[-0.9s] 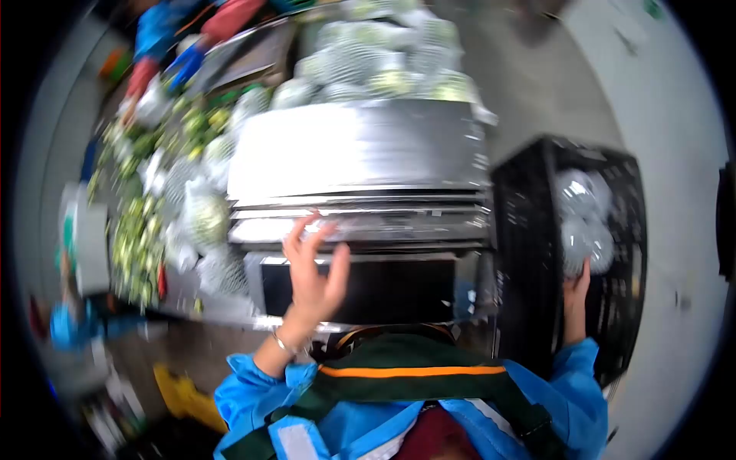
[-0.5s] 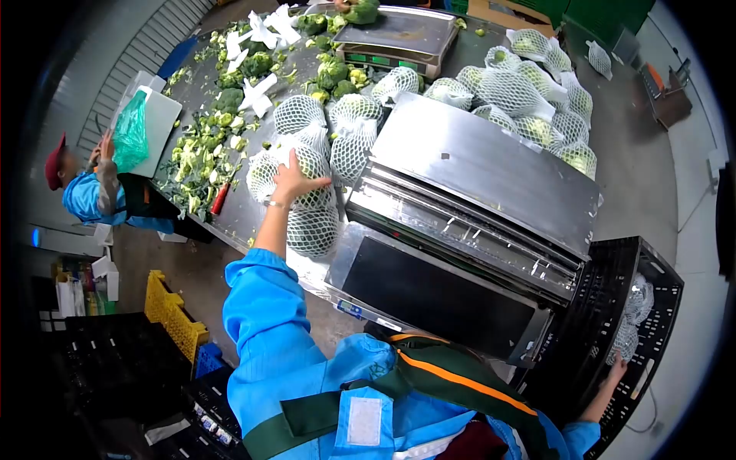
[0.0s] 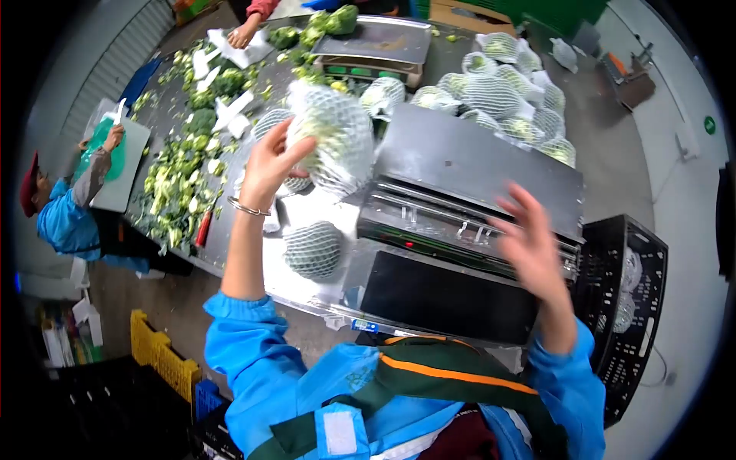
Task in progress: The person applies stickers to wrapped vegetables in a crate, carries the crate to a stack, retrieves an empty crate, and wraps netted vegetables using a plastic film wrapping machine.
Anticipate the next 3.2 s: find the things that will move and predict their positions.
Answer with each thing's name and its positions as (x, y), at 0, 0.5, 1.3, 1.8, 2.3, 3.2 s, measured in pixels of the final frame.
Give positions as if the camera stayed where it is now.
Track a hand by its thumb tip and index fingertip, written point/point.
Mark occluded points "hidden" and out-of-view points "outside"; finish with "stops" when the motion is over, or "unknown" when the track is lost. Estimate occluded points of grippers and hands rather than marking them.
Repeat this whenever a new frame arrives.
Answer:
cauliflower in white foam net: (333, 138) (529, 180) (563, 182) (541, 199) (482, 328) (459, 374)
clear plastic wrapping film: (454, 225) (454, 225) (523, 172) (491, 212) (463, 279) (505, 247)
left hand: (317, 145)/(306, 123) (490, 193)/(486, 151) (516, 127)/(523, 136) (511, 215)/(535, 166) (434, 335)/(444, 323) (465, 333)/(469, 338)
right hand: (513, 233)/(528, 186) (560, 180)/(551, 179) (631, 184)/(625, 184) (546, 198)/(546, 178) (515, 351)/(500, 348) (501, 364)/(490, 348)

